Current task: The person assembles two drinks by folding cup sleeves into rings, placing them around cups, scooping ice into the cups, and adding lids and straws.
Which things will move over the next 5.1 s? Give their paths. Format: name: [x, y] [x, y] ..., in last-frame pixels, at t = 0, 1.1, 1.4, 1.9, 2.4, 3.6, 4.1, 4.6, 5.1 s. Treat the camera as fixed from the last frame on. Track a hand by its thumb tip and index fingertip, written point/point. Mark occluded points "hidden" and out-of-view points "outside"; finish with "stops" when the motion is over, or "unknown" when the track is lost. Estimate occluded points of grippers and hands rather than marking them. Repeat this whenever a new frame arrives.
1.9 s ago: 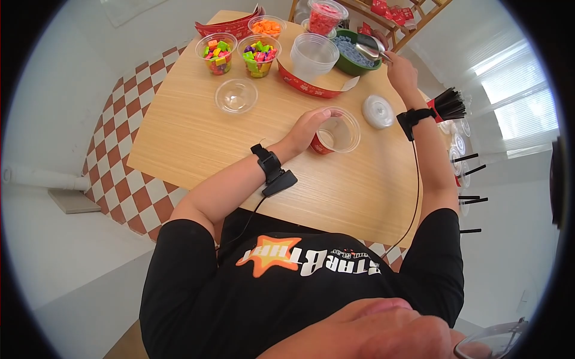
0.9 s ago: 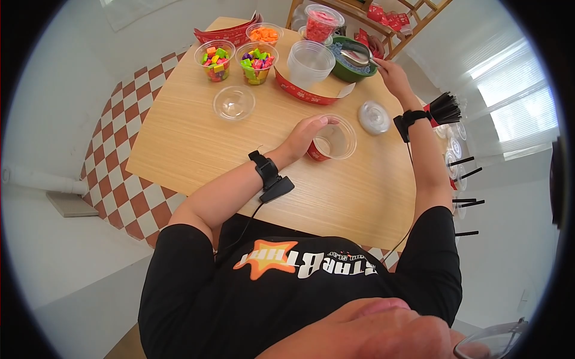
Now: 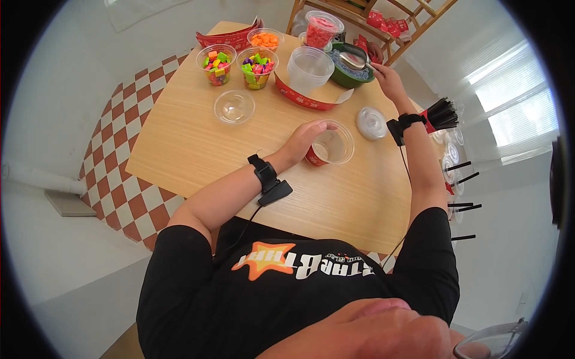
metal ice scoop: [352, 59] [371, 108] [370, 62] [359, 66] stops
clear flat lid: [371, 123] [371, 123] [371, 123] [371, 123] [376, 127] [333, 148] [341, 149] stops
right hand: [374, 70]/[372, 63] [409, 124]/[400, 114] [392, 81]/[385, 77] [383, 101]/[384, 98] [378, 136]/[380, 135] [332, 164]/[342, 130] [389, 128]/[404, 109] [442, 112]/[447, 103] [471, 105]/[475, 105]

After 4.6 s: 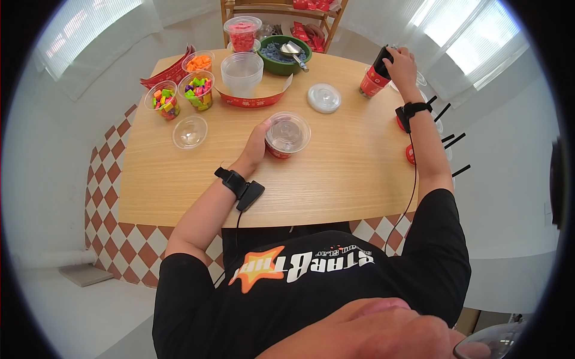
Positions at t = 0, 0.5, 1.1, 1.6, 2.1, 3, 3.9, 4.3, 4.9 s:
clear plastic cup with red sleeve: [286, 139] [286, 138] [286, 140] [297, 149] [394, 163] [417, 176] stops
clear flat lid: [287, 133] [286, 133] [287, 135] [305, 140] [406, 156] [426, 173] stops
black straw: hidden [397, 48] [287, 123] [310, 124] [418, 145] [438, 168] stops
left hand: [270, 120]/[290, 118] [269, 120]/[289, 119] [271, 120]/[291, 119] [290, 127]/[297, 132] [393, 142]/[394, 150] [391, 167]/[386, 169] [278, 140]/[287, 139] [278, 136]/[285, 136] [260, 89]/[255, 70]
right hand: [386, 60]/[388, 49] [407, 40]/[412, 39] [310, 100]/[314, 91] [350, 181]/[359, 163] [361, 189]/[364, 184] [367, 188]/[368, 187] [357, 185]/[360, 184] [349, 184]/[357, 186] [350, 181]/[358, 184]

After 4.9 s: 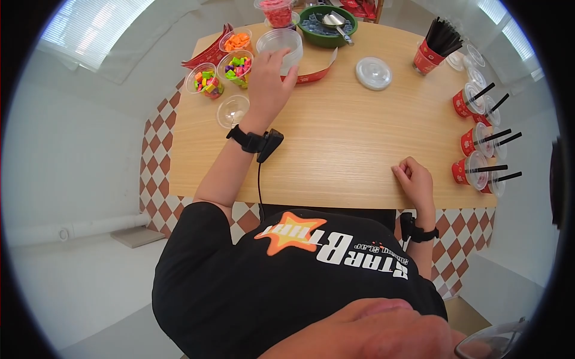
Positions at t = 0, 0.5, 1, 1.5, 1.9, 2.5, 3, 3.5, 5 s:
red paper cup sleeve: [310, 77] [316, 75] [312, 76] [350, 116] [327, 115] [345, 144] [341, 148] [340, 152] [326, 140]
red paper cup sleeve with white back: [333, 57] [335, 56] [335, 58] [350, 83] stops
left hand: [297, 70]/[290, 50] [309, 75]/[305, 66] [310, 78]/[303, 76] [342, 152]/[341, 150] [326, 161]/[314, 109] [330, 150]/[346, 122] [333, 156]/[355, 139] [329, 151]/[340, 132] [336, 151]/[333, 123]
right hand: [396, 168]/[404, 172] [397, 166]/[404, 170] [398, 167]/[405, 171] [385, 179]/[409, 143] [379, 207]/[390, 169] [375, 185]/[392, 158] [360, 168]/[371, 132] [341, 150]/[351, 128] [331, 135]/[344, 101]

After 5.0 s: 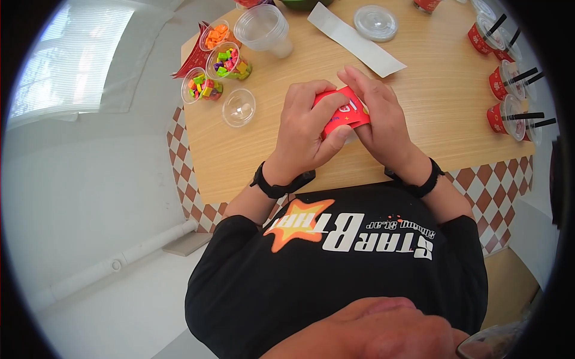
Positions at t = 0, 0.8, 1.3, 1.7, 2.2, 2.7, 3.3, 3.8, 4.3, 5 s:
red paper cup sleeve: [344, 112] [352, 118] [354, 115] [353, 116] [342, 102] [340, 101] [327, 102] [320, 111] stops
clear plastic cup: hidden hidden hidden [256, 29] [256, 29] [252, 25] [325, 79] [335, 91] stops
left hand: [354, 132]/[343, 99] [344, 99]/[346, 97] [345, 97]/[347, 94] [344, 96]/[349, 96] [330, 82]/[339, 75] [329, 86]/[344, 80] [283, 74]/[331, 65] [306, 81]/[329, 71] stops
right hand: [345, 112]/[348, 70] [362, 102]/[365, 101] [368, 99]/[367, 96] [350, 99]/[364, 97] [296, 38]/[286, 28] [265, 36]/[264, 31] [352, 95]/[347, 89] [340, 66]/[337, 37] outside outside

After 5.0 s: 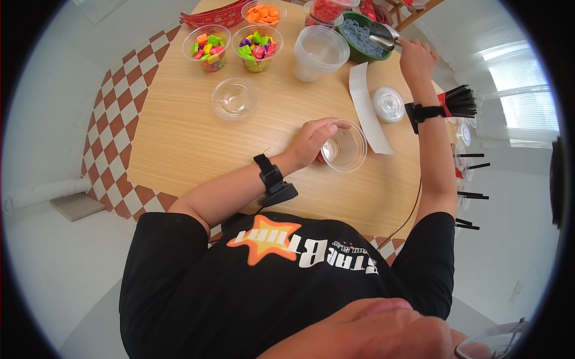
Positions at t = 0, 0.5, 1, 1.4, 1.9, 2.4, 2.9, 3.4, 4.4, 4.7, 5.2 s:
metal ice scoop: [383, 36] [372, 36] [378, 40] [381, 120] [376, 43] [369, 39] stops
clear flat lid: [388, 104] [388, 104] [388, 104] [388, 104] [388, 104] [388, 104] [389, 105] [399, 108] [341, 147] stops
right hand: [408, 49]/[401, 41] [394, 51]/[389, 42] [399, 64]/[396, 56] [419, 133]/[414, 117] [403, 69]/[397, 59] [403, 80]/[406, 73] [391, 125]/[393, 123] [415, 125]/[417, 121] [337, 170]/[360, 130] stops

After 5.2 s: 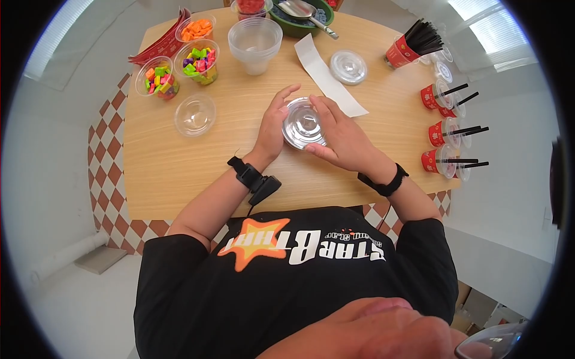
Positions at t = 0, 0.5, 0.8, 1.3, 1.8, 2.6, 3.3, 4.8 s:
red paper cup sleeve: hidden hidden hidden hidden hidden [295, 142] hidden [414, 114]
clear plastic cup: [304, 125] [308, 126] [307, 127] [309, 126] [310, 126] [310, 128] [328, 142] [422, 112]
clear flat lid: [305, 123] [315, 123] [314, 123] [308, 126] [307, 126] [308, 127] [332, 140] [430, 110]
black straw: hidden hidden hidden hidden [440, 32] [315, 123] [347, 143] [441, 105]
left hand: [285, 108]/[303, 94] [286, 107]/[302, 96] [287, 107]/[304, 97] [288, 107]/[306, 98] [287, 106]/[305, 99] [289, 106]/[308, 99] [317, 133]/[330, 119] [316, 126]/[322, 124]
right hand: [306, 147]/[316, 97] [416, 38]/[420, 24] [421, 30]/[424, 23] [422, 32]/[425, 26] [455, 26]/[458, 26] [314, 141]/[338, 78] [341, 149]/[343, 132] [354, 120]/[347, 104]

